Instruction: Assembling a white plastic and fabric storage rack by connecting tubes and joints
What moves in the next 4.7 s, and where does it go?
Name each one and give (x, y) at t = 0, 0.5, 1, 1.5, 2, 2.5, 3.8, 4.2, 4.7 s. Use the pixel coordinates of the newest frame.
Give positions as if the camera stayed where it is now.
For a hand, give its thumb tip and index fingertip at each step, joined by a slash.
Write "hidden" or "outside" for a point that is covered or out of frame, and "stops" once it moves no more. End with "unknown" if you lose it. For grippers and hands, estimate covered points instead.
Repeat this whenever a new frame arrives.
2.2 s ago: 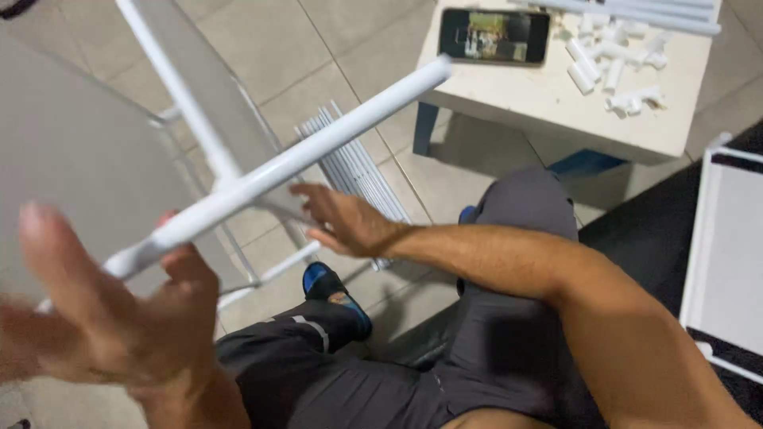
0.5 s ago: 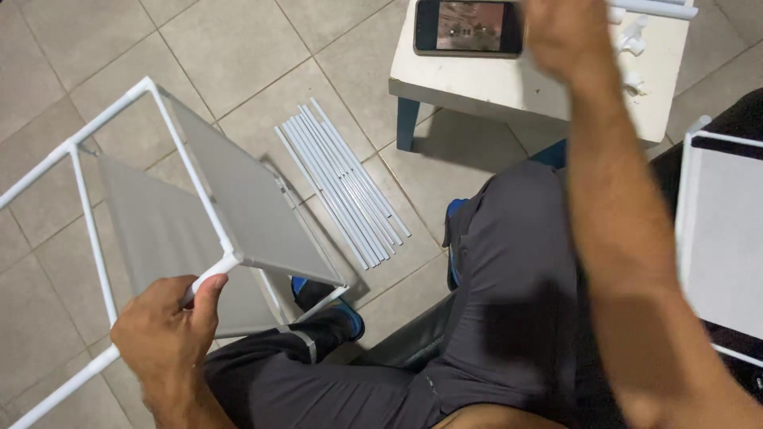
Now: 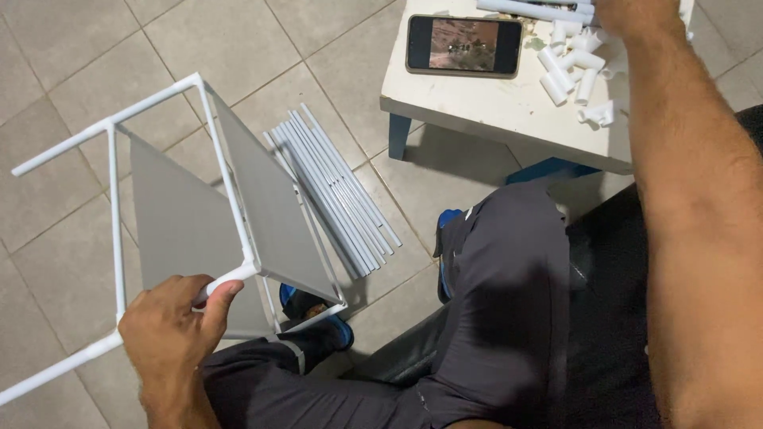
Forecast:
white tube rack frame with fabric shelf: (185, 238) (178, 238) (184, 248) (189, 246) (217, 234) (204, 247) (229, 251) (183, 257) (114, 254)
fabric shelf panel with corner connectors: (272, 197) (267, 201) (278, 211) (266, 189) (293, 185) (284, 194) (311, 198) (279, 191) (225, 159)
left hand: (236, 283)/(207, 292) (257, 277)/(224, 283) (277, 300)/(262, 288) (273, 312)/(279, 295) (293, 323)/(287, 321) (299, 330)/(274, 350) (353, 328)/(327, 319) (157, 237)/(85, 212) unknown

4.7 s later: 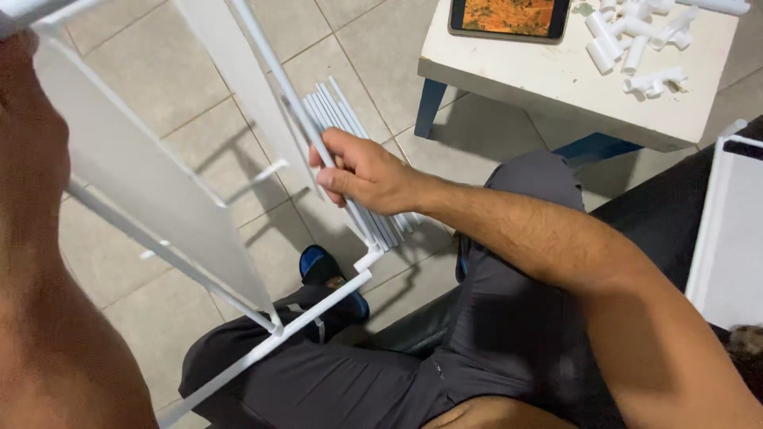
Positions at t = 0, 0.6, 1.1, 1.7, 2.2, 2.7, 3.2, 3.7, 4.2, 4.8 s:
white tube rack frame with fabric shelf: (161, 191) (89, 128) (179, 212) (244, 185) (242, 192) (265, 198) (269, 202) (264, 202) (261, 194) (261, 194)
fabric shelf panel with corner connectors: (268, 107) (256, 77) (253, 156) (323, 137) (316, 144) (345, 150) (349, 152) (345, 151) stops
right hand: (318, 175)/(317, 169) (322, 179)/(337, 205) (336, 266)/(342, 230) (330, 280)/(322, 251) (342, 265)/(361, 236) (359, 297)/(367, 258) (366, 309)/(387, 269) (359, 316)/(386, 282) (349, 304)/(386, 272) (343, 306)/(373, 275)

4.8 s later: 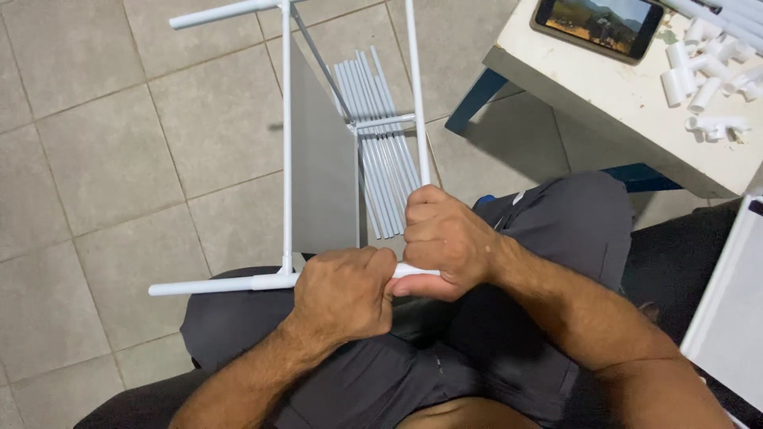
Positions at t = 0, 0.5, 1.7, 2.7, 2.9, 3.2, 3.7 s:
white tube rack frame with fabric shelf: (320, 155) (316, 157) (293, 124) (297, 152) (319, 150) (333, 152) (335, 154)
fabric shelf panel with corner connectors: (420, 125) (415, 124) (451, 115) (402, 121) (418, 132) (428, 131) (429, 129)
left hand: (394, 273)/(381, 280) (401, 282)/(369, 283) (391, 302)/(369, 264) (376, 279)/(359, 271) (382, 292)/(367, 289) (395, 293)/(369, 295) (403, 303)/(368, 302)
right hand: (390, 290)/(421, 264) (392, 298)/(425, 269) (465, 149)/(482, 95) (393, 282)/(400, 255) (382, 300)/(412, 274) (391, 312)/(417, 280) (397, 319)/(426, 286)

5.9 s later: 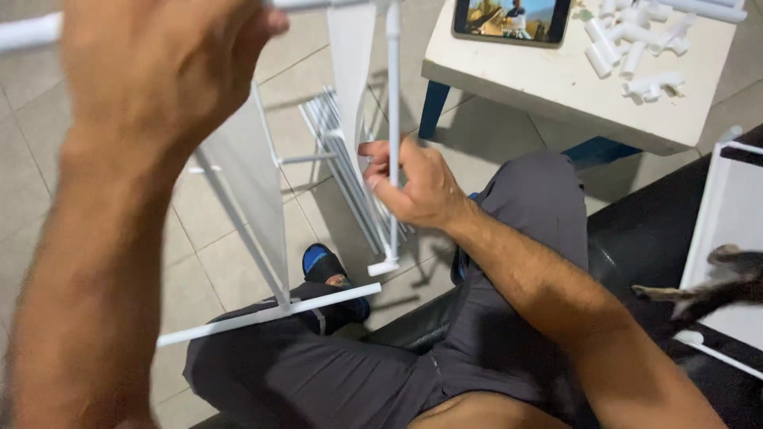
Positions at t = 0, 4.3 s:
white tube rack frame with fabric shelf: (244, 191) (260, 181)
fabric shelf panel with corner connectors: (370, 113) outside
short white tube: (340, 297) (315, 212)
left hand: (280, 12)/(227, 16) (285, 244)/(294, 213)
right hand: (372, 181)/(371, 154) (671, 265)/(687, 258)

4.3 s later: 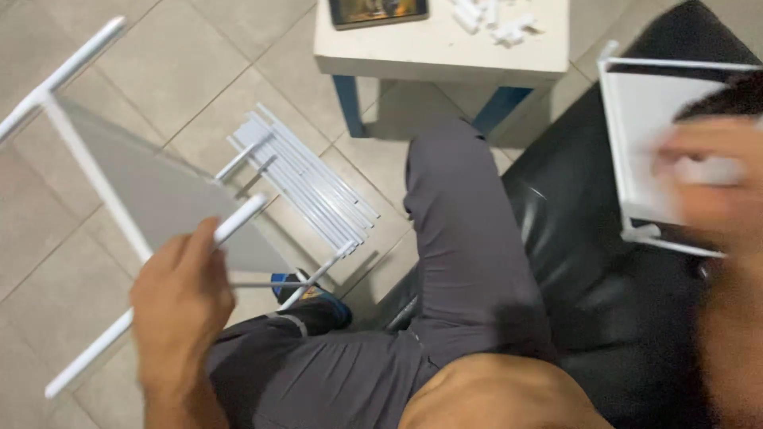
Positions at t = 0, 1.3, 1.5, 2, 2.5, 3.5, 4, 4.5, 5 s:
white tube rack frame with fabric shelf: (173, 203) (212, 164) (214, 152) (162, 103) (181, 151) (233, 222) (198, 189) (173, 143) (226, 166)
short white tube: (238, 219) outside outside hidden hidden hidden hidden hidden hidden
short white tube: hidden hidden hidden hidden (143, 37) (257, 213) hidden hidden hidden
left hand: (217, 256)/(218, 225) (211, 252)/(180, 235) (198, 230)/(176, 215) (291, 228)/(276, 211) (208, 202)/(118, 193) (218, 230)/(211, 220) (122, 252)/(115, 255) (181, 234)/(161, 235) (322, 247)/(319, 238)
right hand: (545, 170)/(553, 159) outside outside (222, 155)/(228, 139) (273, 191)/(241, 178) (283, 193)/(303, 195) unknown

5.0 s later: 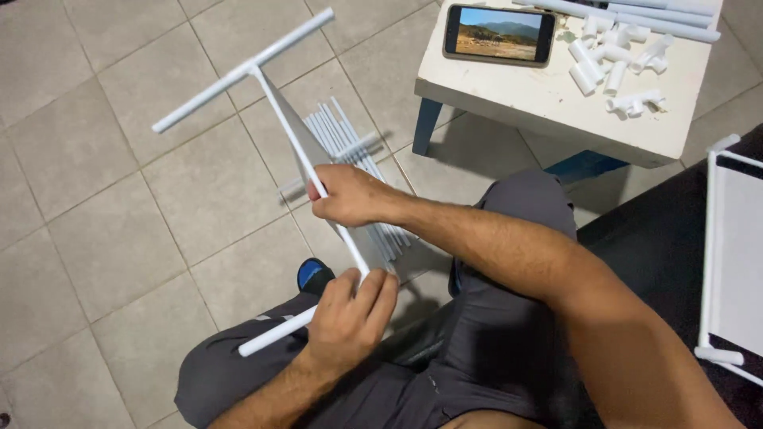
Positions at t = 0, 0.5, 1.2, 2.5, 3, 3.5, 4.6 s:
white tube rack frame with fabric shelf: (316, 173) (230, 136) (282, 139) (290, 137) (291, 126) (319, 157) (283, 202)
left hand: (391, 283)/(391, 272) (110, 242)/(34, 269) (303, 231)/(303, 227) (291, 223)/(262, 211) (317, 230)/(292, 218) (402, 300)/(397, 257) (262, 258)/(228, 283)
right hand: (321, 205)/(315, 202) (329, 248)/(331, 251) (358, 205)/(379, 232) unknown

